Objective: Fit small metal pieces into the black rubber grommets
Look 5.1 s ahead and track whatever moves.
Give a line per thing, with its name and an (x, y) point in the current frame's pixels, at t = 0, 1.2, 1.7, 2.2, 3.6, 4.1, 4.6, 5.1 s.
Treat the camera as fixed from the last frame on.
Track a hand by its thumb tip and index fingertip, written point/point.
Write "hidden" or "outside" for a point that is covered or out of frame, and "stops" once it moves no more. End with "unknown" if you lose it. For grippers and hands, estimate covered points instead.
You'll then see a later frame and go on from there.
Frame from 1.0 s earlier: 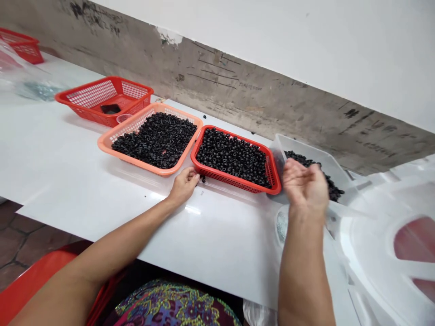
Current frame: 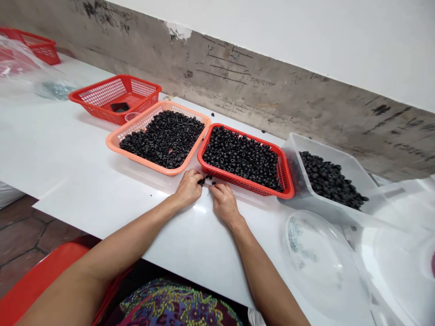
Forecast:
black rubber grommet: hidden hidden hidden hidden (229, 197) (217, 193) stops
left hand: (197, 184)/(205, 180) (210, 192)/(221, 189) (211, 191)/(214, 193) (213, 190)/(220, 187) (232, 197)/(233, 193) (221, 198)/(219, 189) (219, 196)/(217, 191) (221, 197)/(218, 192)
right hand: (216, 193)/(208, 188) (222, 188)/(216, 188) (218, 191)/(211, 190) (224, 186)/(222, 186) (225, 185)/(225, 186) (222, 186)/(221, 185) (224, 188)/(224, 186) (221, 191)/(219, 189)

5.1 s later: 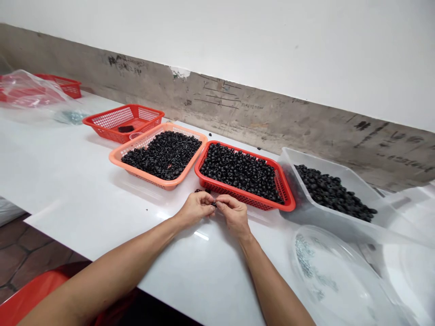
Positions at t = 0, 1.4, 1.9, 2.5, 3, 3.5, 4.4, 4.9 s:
black rubber grommet: (213, 205) (213, 202) (220, 215) (223, 225) (222, 224) (223, 225) (224, 230) (227, 233)
round black cap: hidden hidden (235, 212) (227, 224) (226, 226) (224, 226) (224, 230) (227, 233)
left hand: (218, 209)/(215, 204) (217, 206)/(214, 200) (223, 216)/(223, 211) (226, 228)/(226, 224) (222, 228)/(225, 224) (220, 226)/(225, 228) (219, 232)/(226, 235) (225, 233)/(231, 236)
right hand: (218, 202)/(216, 201) (223, 200)/(219, 197) (237, 211)/(236, 208) (231, 226)/(228, 222) (229, 228)/(226, 226) (228, 230)/(223, 227) (225, 234)/(224, 233) (232, 238)/(219, 221)

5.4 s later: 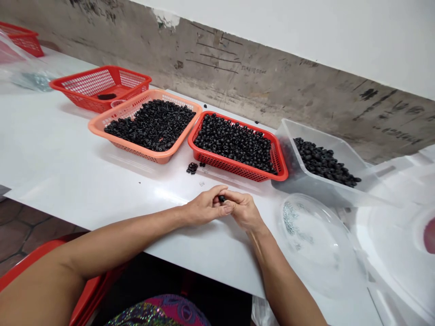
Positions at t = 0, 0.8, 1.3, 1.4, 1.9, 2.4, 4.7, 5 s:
left hand: (230, 208)/(231, 192) (223, 197)/(223, 181) (191, 157)/(192, 153) (189, 156)/(192, 153) (191, 155)/(196, 159) (193, 155)/(198, 159) (195, 156)/(198, 159) (196, 159)/(199, 159)
right hand: (224, 202)/(217, 195) (224, 195)/(222, 185) (318, 157)/(330, 138) (298, 160)/(307, 143) (229, 151)/(224, 145) (208, 145)/(212, 133) (233, 176)/(220, 174) (249, 172)/(230, 174)

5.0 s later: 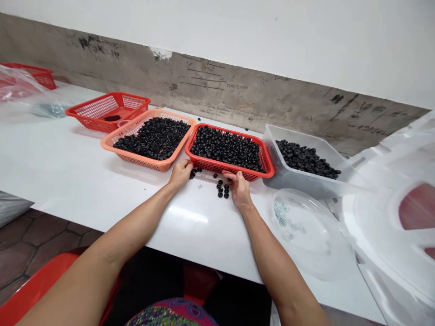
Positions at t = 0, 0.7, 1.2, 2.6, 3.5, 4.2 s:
left hand: (193, 165)/(196, 165) (192, 168)/(197, 165) (202, 187)/(205, 191) (208, 184)/(212, 176) (206, 187)/(209, 189) (204, 184)/(212, 179)
right hand: (239, 172)/(224, 175) (231, 183)/(223, 180) (225, 183)/(217, 180) stops

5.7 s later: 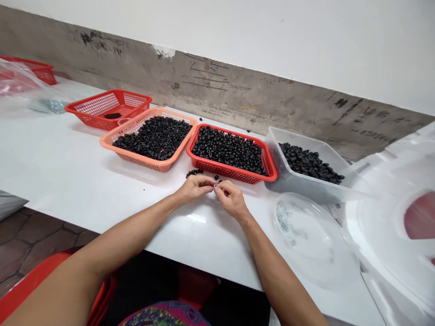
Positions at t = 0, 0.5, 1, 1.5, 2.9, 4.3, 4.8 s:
black rubber grommet: hidden hidden hidden (212, 187) (212, 189) hidden (206, 173)
left hand: (216, 189)/(217, 185) (208, 195)/(214, 193) (212, 191)/(216, 182) (216, 191)/(218, 188) (212, 189)/(216, 186) (193, 167)/(192, 165) (206, 176)/(207, 171)
right hand: (216, 188)/(215, 192) (217, 189)/(214, 189) (216, 188)/(214, 187) (216, 184)/(214, 185) (215, 187)/(216, 191) (204, 179)/(200, 178) (215, 188)/(214, 185)

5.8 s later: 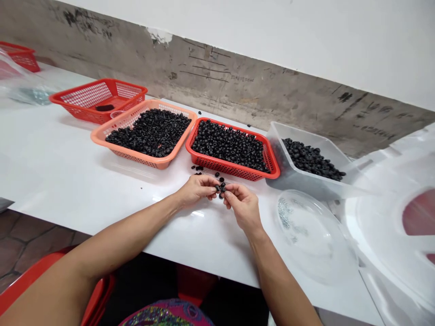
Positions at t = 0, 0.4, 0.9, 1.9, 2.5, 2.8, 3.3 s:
black rubber grommet: (217, 188) (219, 190) (220, 192) (217, 197) (220, 197) (219, 199) hidden
round black cap: (223, 189) (221, 190) (221, 192) (218, 197) (221, 197) (219, 199) hidden
left hand: (219, 191)/(221, 186) (220, 194)/(221, 190) (218, 196)/(224, 192) (216, 199)/(223, 200) (220, 199)/(227, 198) (222, 201)/(225, 199) (227, 205)/(228, 205)
right hand: (225, 191)/(225, 188) (223, 194)/(221, 194) (224, 196)/(220, 194) (219, 198)/(222, 199) (223, 200)/(221, 196) (224, 204)/(214, 195) (215, 203)/(209, 206)

